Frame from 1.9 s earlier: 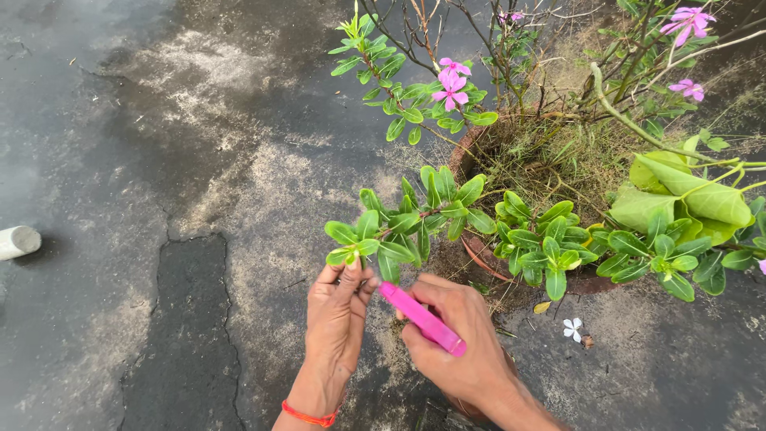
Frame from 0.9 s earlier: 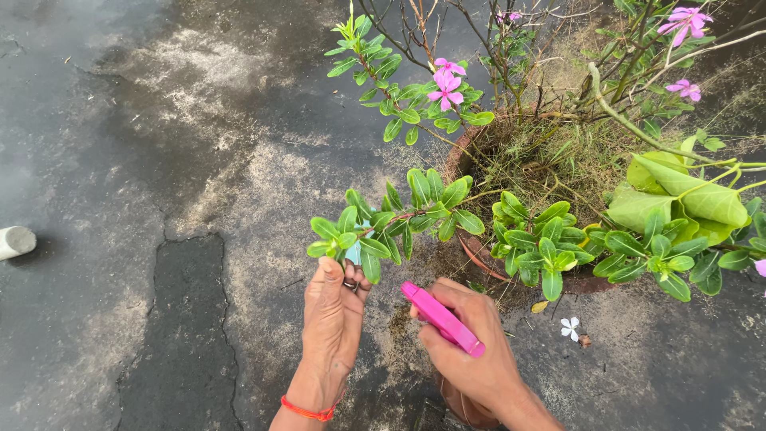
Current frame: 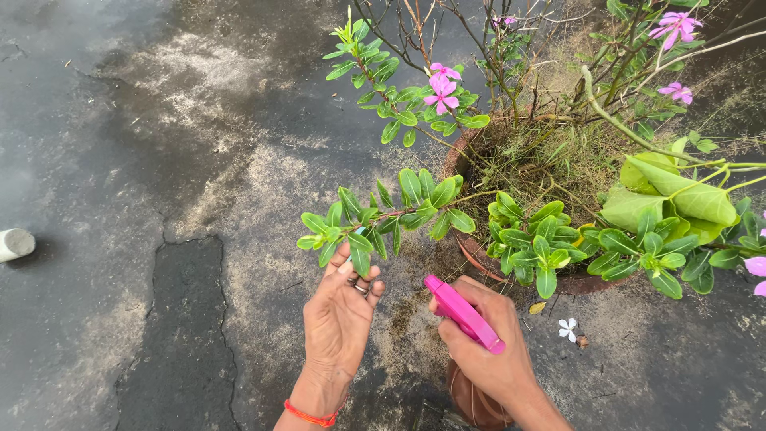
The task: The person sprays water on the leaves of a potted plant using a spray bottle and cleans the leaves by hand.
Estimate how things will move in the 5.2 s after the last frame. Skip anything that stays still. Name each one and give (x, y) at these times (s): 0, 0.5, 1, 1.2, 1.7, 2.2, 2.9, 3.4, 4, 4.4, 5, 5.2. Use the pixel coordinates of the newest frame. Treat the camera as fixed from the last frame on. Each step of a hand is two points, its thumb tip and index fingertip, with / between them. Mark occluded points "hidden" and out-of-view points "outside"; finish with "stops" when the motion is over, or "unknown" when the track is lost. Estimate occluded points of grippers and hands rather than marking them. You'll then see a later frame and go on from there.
brown spray bottle with pink trigger head: (470, 321) (441, 327) (454, 330) (462, 326) (507, 333) (560, 358) (556, 365) (558, 369) (563, 370) (564, 368) (571, 373) (588, 376)
left hand: (345, 266)/(348, 246) (364, 264)/(369, 257) (357, 263)/(367, 265) (353, 258)/(366, 271) (356, 265)/(395, 257) (494, 281)/(501, 275) (486, 275)/(506, 270) (499, 279)/(503, 277) (518, 280)/(509, 276) (510, 276)/(511, 277) (496, 267)/(508, 299) (521, 291)/(530, 302)
right hand: (448, 324)/(442, 312) (419, 327)/(421, 318) (432, 336)/(428, 322) (442, 332)/(435, 319) (476, 331)/(462, 312) (528, 351)/(520, 326) (528, 364)/(515, 343) (529, 368)/(518, 349) (531, 366)/(519, 347) (532, 362)/(522, 350) (537, 366)/(527, 349) (555, 371)/(544, 345)

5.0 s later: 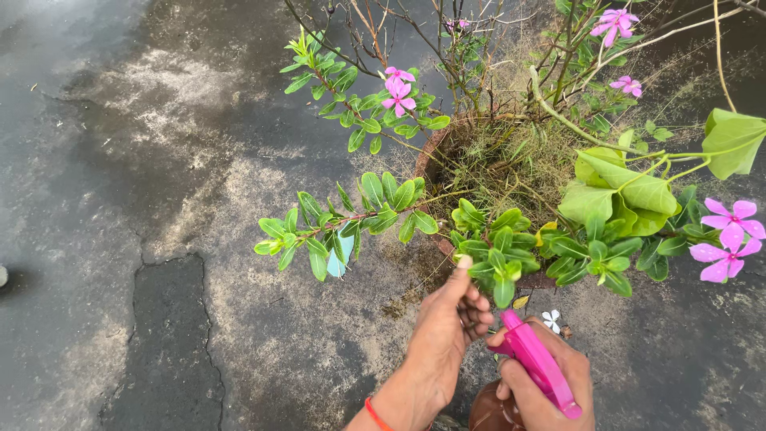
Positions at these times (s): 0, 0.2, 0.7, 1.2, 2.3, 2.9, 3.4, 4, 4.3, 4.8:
brown spray bottle with pink trigger head: (540, 366) (554, 368) (555, 372) (547, 372) (553, 368) (562, 356) (550, 361) (562, 363) (559, 359) (546, 361)
left hand: (460, 267)/(474, 298) (483, 289)/(493, 300) (500, 293)/(498, 290) (484, 298)/(491, 286) (453, 281)/(473, 279) (507, 284)/(510, 279) (484, 275)/(496, 295) (514, 290)/(509, 294) (503, 286)/(506, 281) (503, 285)/(501, 292)
right hand: (507, 362)/(498, 346) (523, 366)/(511, 341) (525, 369)/(512, 346) (521, 373)/(509, 353) (524, 368)/(511, 341) (535, 359)/(522, 338) (521, 362)/(511, 339) (530, 364)/(517, 336) (527, 359)/(512, 332) (518, 367)/(505, 343)

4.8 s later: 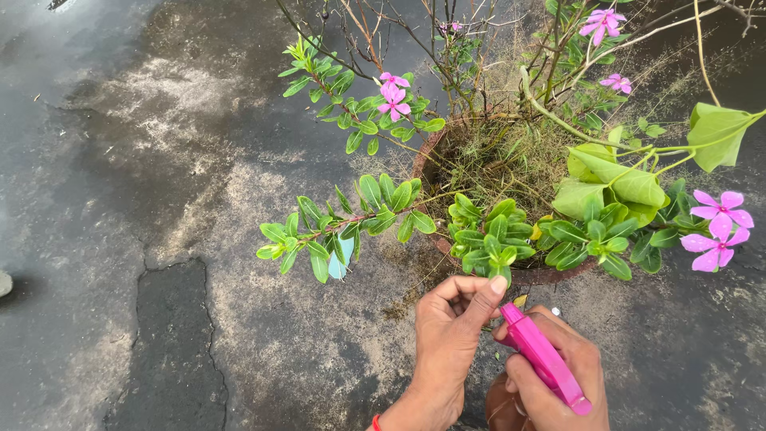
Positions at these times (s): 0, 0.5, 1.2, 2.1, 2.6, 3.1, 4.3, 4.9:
brown spray bottle with pink trigger head: (543, 359) (540, 358) (538, 358) (616, 374) (617, 364) (611, 366) (605, 358) (643, 369)
left hand: (500, 284)/(498, 291) (476, 270)/(470, 259) (448, 264)/(472, 270) (564, 265)/(550, 250) (571, 271)/(565, 259) (561, 263)/(554, 274) (531, 253)/(549, 275) (592, 282)/(577, 270)
right hand: (516, 365)/(504, 341) (515, 365)/(499, 337) (509, 360)/(501, 341) (579, 361)/(567, 337) (578, 352)/(568, 332) (573, 355)/(565, 339) (569, 353)/(561, 339) (602, 360)/(592, 340)

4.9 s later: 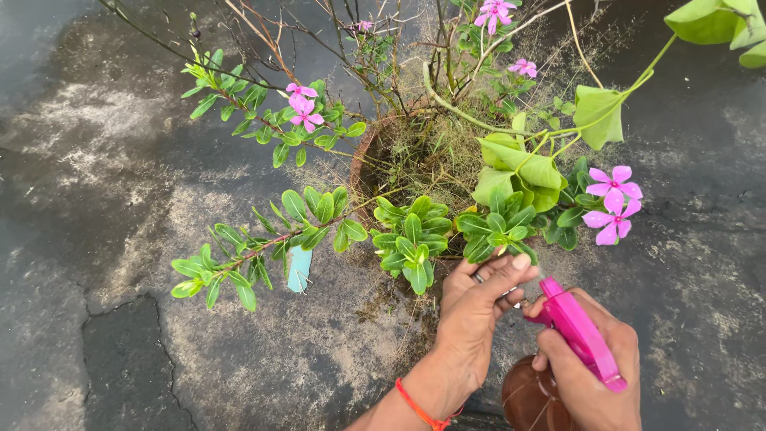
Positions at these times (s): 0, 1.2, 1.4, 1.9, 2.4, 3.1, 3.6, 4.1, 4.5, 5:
brown spray bottle with pink trigger head: (580, 338) (560, 336) (546, 322) (552, 328) (566, 331) (567, 307) (562, 311) (562, 316) (576, 309) (566, 305)
left hand: (522, 262)/(510, 251) (479, 232)/(477, 188) (474, 240)/(472, 225) (485, 236)/(466, 228) (458, 241)/(481, 214) (496, 221)/(487, 219) (497, 233)/(485, 229) (485, 222)/(485, 223) (545, 237)/(514, 226) (511, 215)/(494, 227)
right hand: (544, 335)/(534, 317) (527, 335)/(510, 311) (514, 323)/(503, 307) (520, 328)/(508, 312) (531, 328)/(518, 308) (533, 310)/(520, 292) (526, 314)/(514, 295) (527, 320)/(516, 306) (538, 309)/(531, 285) (532, 308)/(525, 299)

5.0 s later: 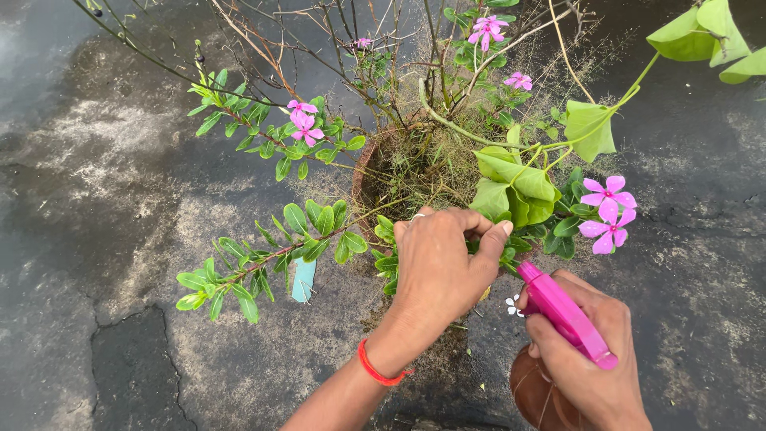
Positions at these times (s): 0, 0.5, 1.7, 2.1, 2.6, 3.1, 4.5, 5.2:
brown spray bottle with pink trigger head: (567, 318) (569, 323) (504, 358) (496, 359) (515, 346) (500, 350) (498, 340) (491, 338)
left hand: (510, 229)/(494, 240) (515, 246)/(499, 254) (410, 277)/(399, 267) (412, 284)/(416, 273) (427, 303)/(430, 293) (427, 290)/(439, 294) (428, 286)/(434, 275) (432, 286)/(430, 313)
right hand: (533, 320)/(526, 311) (536, 330)/(528, 319) (477, 364)/(460, 346) (470, 365)/(461, 352) (486, 352)/(471, 330) (474, 359)/(470, 345) (475, 350)/(463, 336) (466, 349)/(455, 337)

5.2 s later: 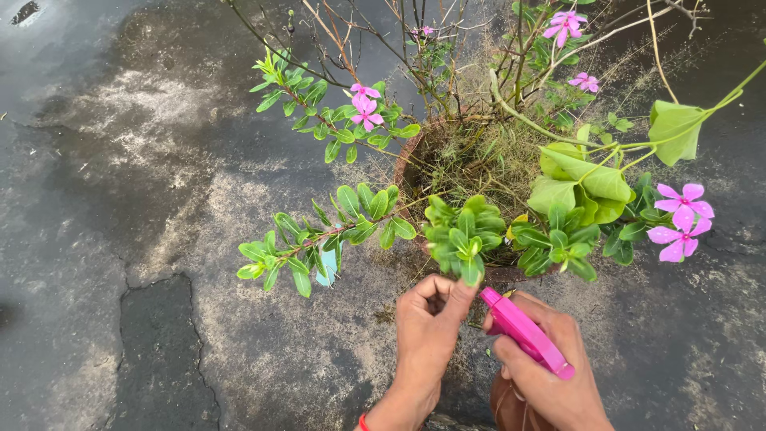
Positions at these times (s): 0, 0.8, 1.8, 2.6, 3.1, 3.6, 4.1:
brown spray bottle with pink trigger head: (527, 335) (505, 326) (521, 330) (521, 344) (519, 333) stops
left hand: (471, 279)/(465, 305) (447, 265)/(453, 259) (455, 282)/(454, 266) (448, 248)/(451, 240) (442, 258)/(454, 240) (452, 277)/(436, 261) (443, 275)/(446, 266)
right hand: (500, 344)/(489, 332) (479, 327)/(477, 320) (491, 334)/(487, 329) (494, 352)/(483, 328) (492, 338)/(484, 326) (500, 341)/(485, 324) (497, 344)/(491, 334)

